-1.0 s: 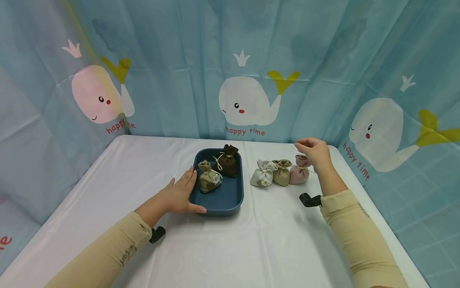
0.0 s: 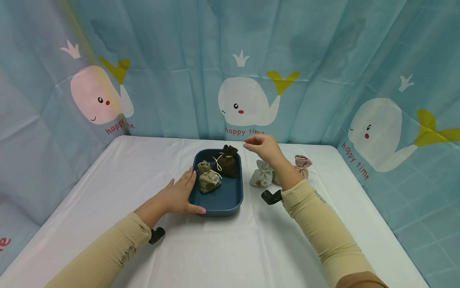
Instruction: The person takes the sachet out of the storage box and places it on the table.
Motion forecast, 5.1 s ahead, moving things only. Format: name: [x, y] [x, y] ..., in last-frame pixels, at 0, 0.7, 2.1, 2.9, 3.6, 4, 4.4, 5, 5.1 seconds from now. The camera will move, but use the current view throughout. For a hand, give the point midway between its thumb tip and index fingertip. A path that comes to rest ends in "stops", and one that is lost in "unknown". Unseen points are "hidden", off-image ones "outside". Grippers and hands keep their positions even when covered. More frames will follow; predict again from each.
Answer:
beige patterned drawstring sachet: [209, 180] [209, 180] [210, 181] [210, 177] [218, 166] [232, 163] [248, 164] [262, 177] [264, 179]
right hand: [239, 144] [209, 152] [199, 170] [204, 163] [215, 152] [231, 148] [249, 150] [265, 163] [266, 165]

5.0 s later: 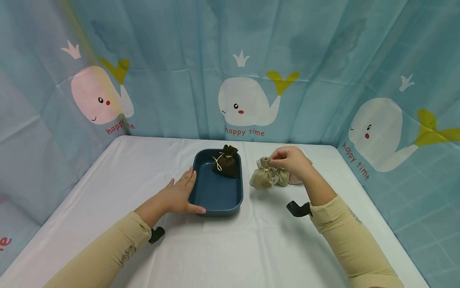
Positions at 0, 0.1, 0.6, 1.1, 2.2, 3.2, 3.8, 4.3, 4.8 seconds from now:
beige patterned drawstring sachet: [262, 177] [264, 179] [267, 189] [265, 192] stops
right hand: [265, 163] [266, 165] [270, 176] [269, 179] [271, 172] [244, 147] [233, 144] [230, 146] [229, 148]

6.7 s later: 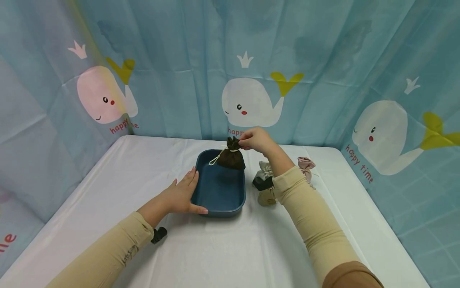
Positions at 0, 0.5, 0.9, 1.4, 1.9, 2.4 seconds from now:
dark brown drawstring sachet: [231, 156] [249, 152] [268, 159] [287, 167] [299, 180] hidden
right hand: [234, 143] [254, 137] [275, 144] [297, 153] [304, 168] unknown

